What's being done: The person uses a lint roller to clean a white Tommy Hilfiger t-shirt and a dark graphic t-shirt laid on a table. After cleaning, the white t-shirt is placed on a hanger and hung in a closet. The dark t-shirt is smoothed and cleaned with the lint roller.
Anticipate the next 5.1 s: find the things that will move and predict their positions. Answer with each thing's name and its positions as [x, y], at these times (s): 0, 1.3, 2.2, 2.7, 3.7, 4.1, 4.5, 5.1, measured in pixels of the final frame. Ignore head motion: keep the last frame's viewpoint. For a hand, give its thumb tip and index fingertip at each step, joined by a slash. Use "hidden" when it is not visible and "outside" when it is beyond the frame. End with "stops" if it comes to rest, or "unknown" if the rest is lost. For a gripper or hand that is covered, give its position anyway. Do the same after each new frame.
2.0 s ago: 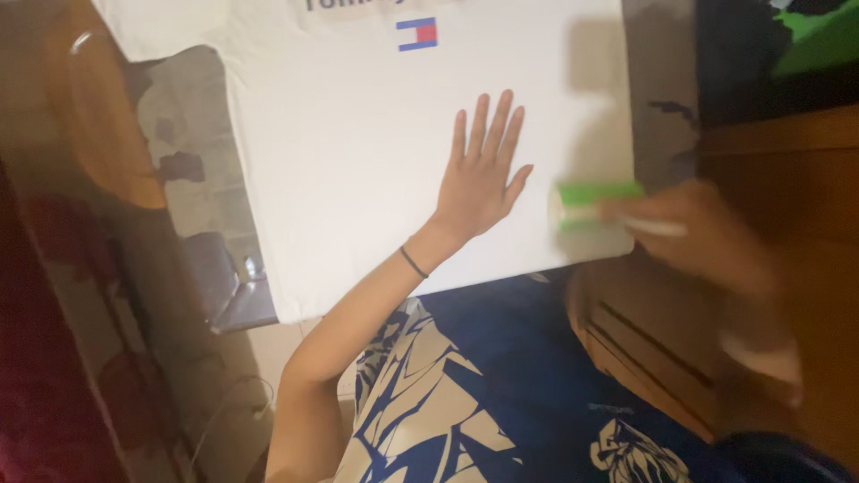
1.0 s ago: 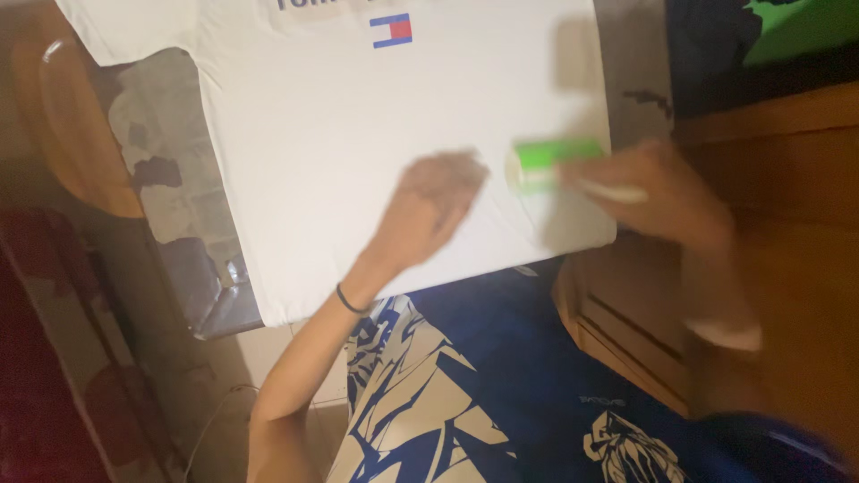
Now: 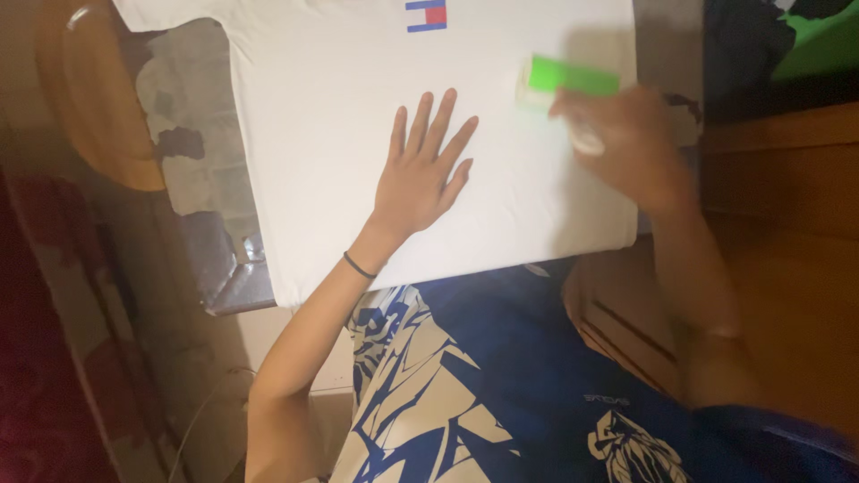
green lint roller with white handle: [570, 89] [524, 167] [561, 199] outside outside outside outside outside
left hand: [468, 163]/[473, 118] [453, 147]/[457, 109] [465, 161]/[477, 119] [481, 158]/[484, 110] outside outside outside outside
right hand: [575, 127]/[556, 117] [549, 205]/[526, 194] [587, 210]/[562, 201] outside outside outside outside outside

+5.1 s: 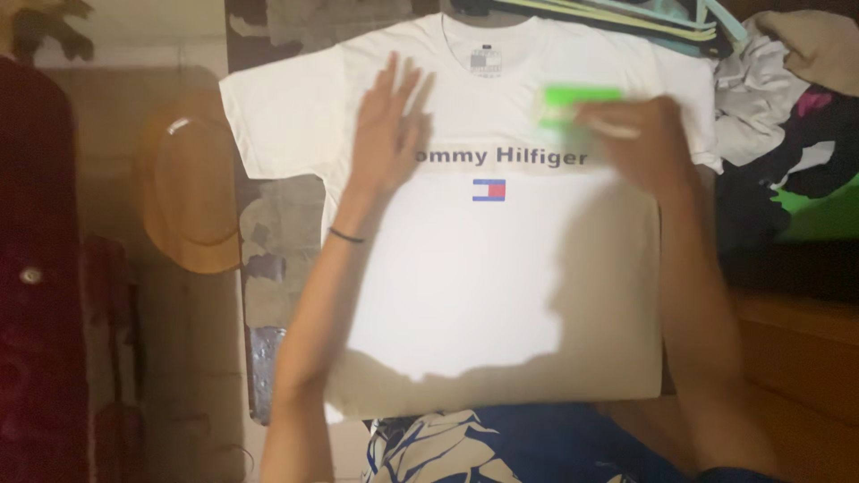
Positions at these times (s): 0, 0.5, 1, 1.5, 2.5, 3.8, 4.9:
green lint roller with white handle: [580, 107] [529, 85] [495, 108] [467, 146] [414, 115] [377, 150] [367, 148]
left hand: [424, 117]/[417, 69] [328, 140]/[314, 109] [328, 141]/[312, 110] [325, 139]/[311, 110] [328, 143]/[315, 116] [315, 147]/[312, 117] [304, 150]/[307, 129]
right hand: [593, 133]/[582, 122] [541, 102]/[528, 95] [510, 120]/[491, 119] [480, 153]/[464, 150] [431, 121]/[415, 117] [408, 149]/[383, 151] [393, 147]/[370, 147]

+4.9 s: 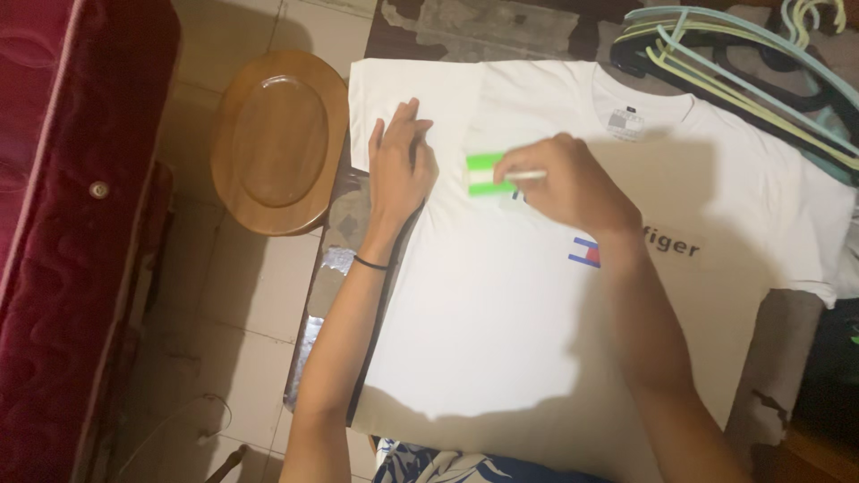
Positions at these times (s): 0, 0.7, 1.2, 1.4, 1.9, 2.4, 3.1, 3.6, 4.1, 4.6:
green lint roller with white handle: [497, 173] [517, 105] [526, 118] [529, 89] [557, 77] [549, 72] [547, 122] [543, 122] [518, 170] [517, 142]
left hand: [417, 149]/[427, 129] [424, 146]/[426, 125] [458, 156]/[433, 117] [457, 155]/[432, 119] stops
right hand: [523, 181]/[501, 174] [529, 135]/[507, 118] [534, 142]/[514, 126] [545, 129]/[512, 105] [565, 127]/[543, 106] [557, 123]/[531, 99] [561, 145]/[544, 133] [559, 142]/[542, 131] [545, 177]/[523, 171] [542, 173]/[515, 155]

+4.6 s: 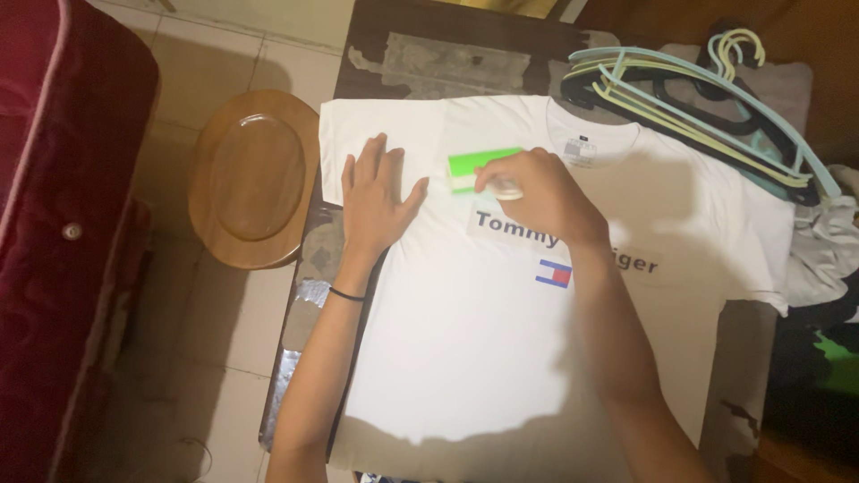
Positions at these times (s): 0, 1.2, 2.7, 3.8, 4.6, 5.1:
green lint roller with white handle: [485, 173] [483, 123] [504, 146] [484, 120] [477, 144] [470, 121]
right hand: [510, 200]/[483, 185] [503, 173]/[462, 138] [521, 171]/[505, 169] [490, 177]/[462, 155] [490, 193]/[462, 171] [466, 173]/[443, 146]

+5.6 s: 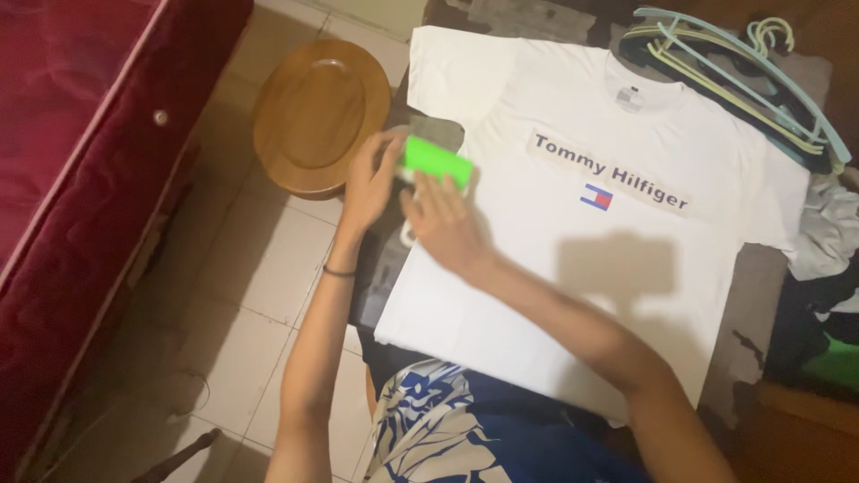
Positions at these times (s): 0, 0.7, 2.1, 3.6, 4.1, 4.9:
green lint roller with white handle: [432, 173] [401, 196] stops
light blue plastic hanger: [745, 64] [745, 64] [745, 64] [750, 21] [742, 75] [767, 110]
left hand: [395, 143]/[403, 137] [407, 196]/[367, 160] [620, 137]/[639, 95] [708, 60]/outside [696, 108]/[722, 29] [650, 51]/[646, 35]
right hand: [420, 214]/[414, 194] [491, 287]/[490, 248] [706, 175]/[752, 141] [724, 122]/[728, 116] [811, 140]/[818, 133] [775, 71]/[791, 50]

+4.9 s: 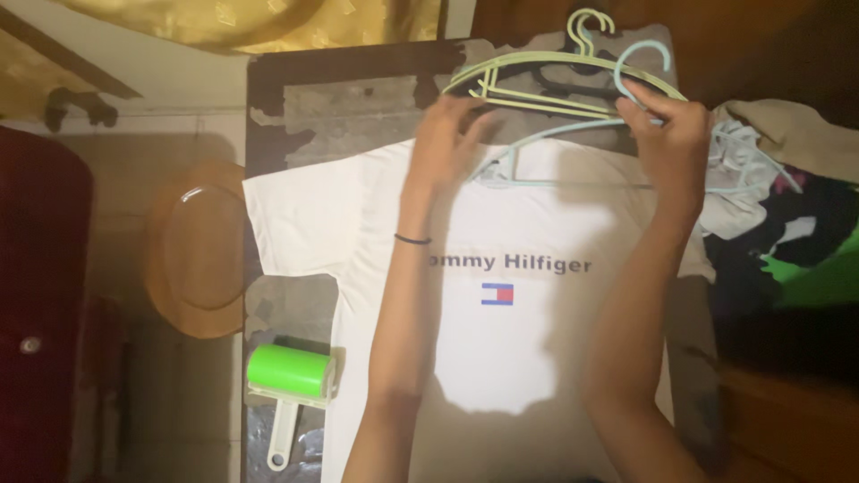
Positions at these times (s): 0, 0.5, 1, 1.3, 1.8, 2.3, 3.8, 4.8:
light blue plastic hanger: [631, 145] [612, 140] [504, 134] [465, 152] [462, 158] [424, 128] [468, 142] [520, 127]
left hand: [491, 122]/[482, 102] [446, 136]/[442, 130] [451, 129]/[452, 125] [449, 141]/[448, 108] [460, 135]/[460, 132] [414, 105]/[411, 102] [430, 130]/[423, 118] [435, 148]/[433, 139]
right hand: [621, 110]/[628, 82] [612, 107]/[620, 80] [497, 118]/[497, 93] [474, 139]/[469, 126] [539, 162]/[559, 166] [594, 178]/[594, 181] [512, 153]/[510, 139] [552, 140]/[554, 126]

